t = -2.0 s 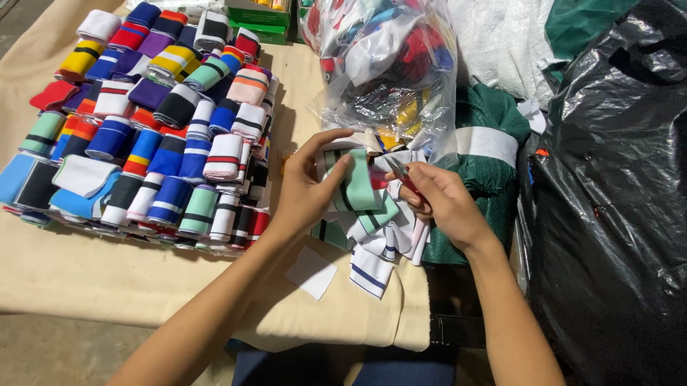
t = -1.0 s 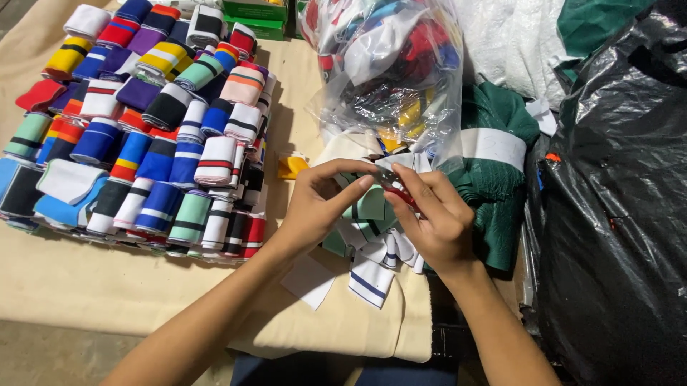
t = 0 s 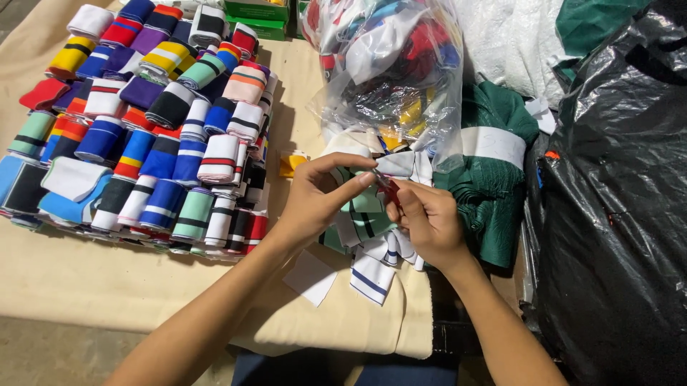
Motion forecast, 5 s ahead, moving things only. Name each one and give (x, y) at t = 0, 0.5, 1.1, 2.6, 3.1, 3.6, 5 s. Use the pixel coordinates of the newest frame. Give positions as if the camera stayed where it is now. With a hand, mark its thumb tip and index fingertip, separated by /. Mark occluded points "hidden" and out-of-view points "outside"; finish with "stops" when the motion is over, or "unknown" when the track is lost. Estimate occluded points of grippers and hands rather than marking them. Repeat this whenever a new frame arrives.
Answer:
mint green fabric strip with black stripes: (363, 199) (362, 199) (352, 179) (361, 203) stops
red thread snips: (389, 190) (392, 197) (407, 178) (397, 190) stops
left hand: (375, 175)/(375, 157) (372, 173)/(375, 165) (356, 160)/(355, 140) (372, 195)/(379, 160) stops
right hand: (404, 189)/(382, 213) (402, 176)/(393, 226) (400, 184)/(403, 167) (394, 186)/(380, 175) (393, 185)/(380, 176) (394, 186)/(379, 178) (396, 189)/(380, 182)

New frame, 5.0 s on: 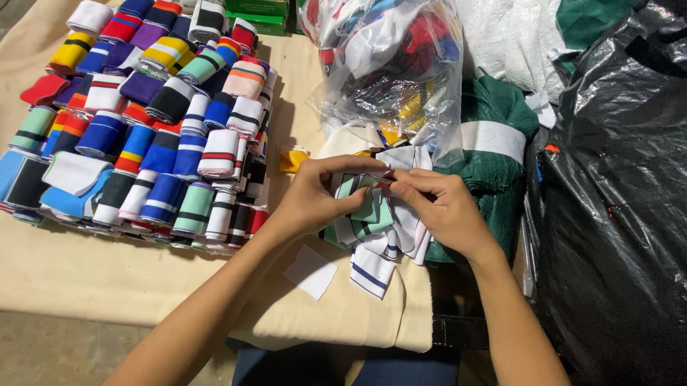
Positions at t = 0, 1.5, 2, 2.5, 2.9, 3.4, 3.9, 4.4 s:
red thread snips: (401, 184) (417, 192) stops

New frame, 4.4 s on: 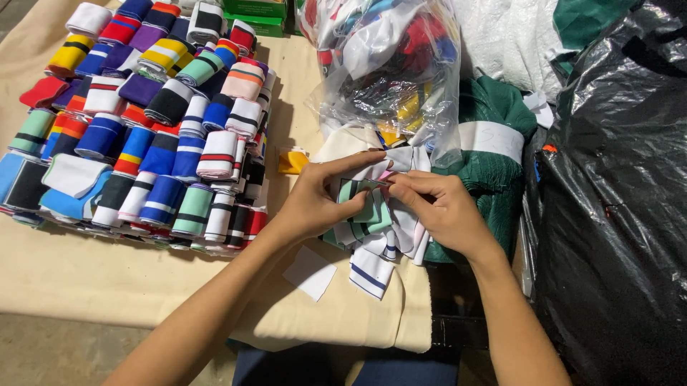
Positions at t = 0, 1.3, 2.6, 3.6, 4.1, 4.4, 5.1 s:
mint green fabric strip with black stripes: (361, 203) (369, 199) (386, 188) (358, 177) (361, 188) stops
red thread snips: (416, 193) (412, 180) (414, 158) (417, 186) stops
small white fabric piece: hidden (369, 170) (301, 209) hidden hidden hidden hidden
left hand: (370, 196)/(382, 147) (371, 173)/(370, 141) (393, 162)/(394, 146) (369, 168)/(372, 134) (369, 169)/(376, 148) (372, 176)/(379, 153) (372, 178)/(379, 154)
right hand: (391, 183)/(376, 188) (388, 182)/(394, 190) (401, 161)/(401, 172) (407, 179)/(391, 169) (402, 179)/(389, 168) (395, 179)/(383, 168) (397, 178)/(384, 169)

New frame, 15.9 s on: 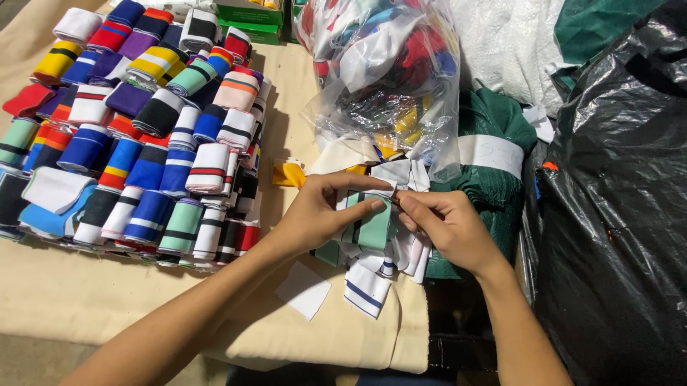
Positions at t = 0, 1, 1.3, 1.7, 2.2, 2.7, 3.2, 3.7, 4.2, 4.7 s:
red thread snips: (403, 203) (422, 206) (422, 206) (423, 207) stops
left hand: (382, 203)/(389, 182) (374, 189)/(376, 157) (363, 179)/(374, 158) (368, 182)/(370, 162) (369, 186)/(371, 157) (374, 193)/(377, 164) (373, 195)/(379, 167) stops
right hand: (409, 199)/(387, 200) (399, 197)/(388, 183) (400, 195)/(390, 185) (400, 195)/(390, 186) (397, 197)/(390, 189) (397, 196)/(386, 191) (399, 197)/(384, 190) (396, 198)/(382, 189) (392, 199)/(379, 190) (392, 199)/(379, 194)

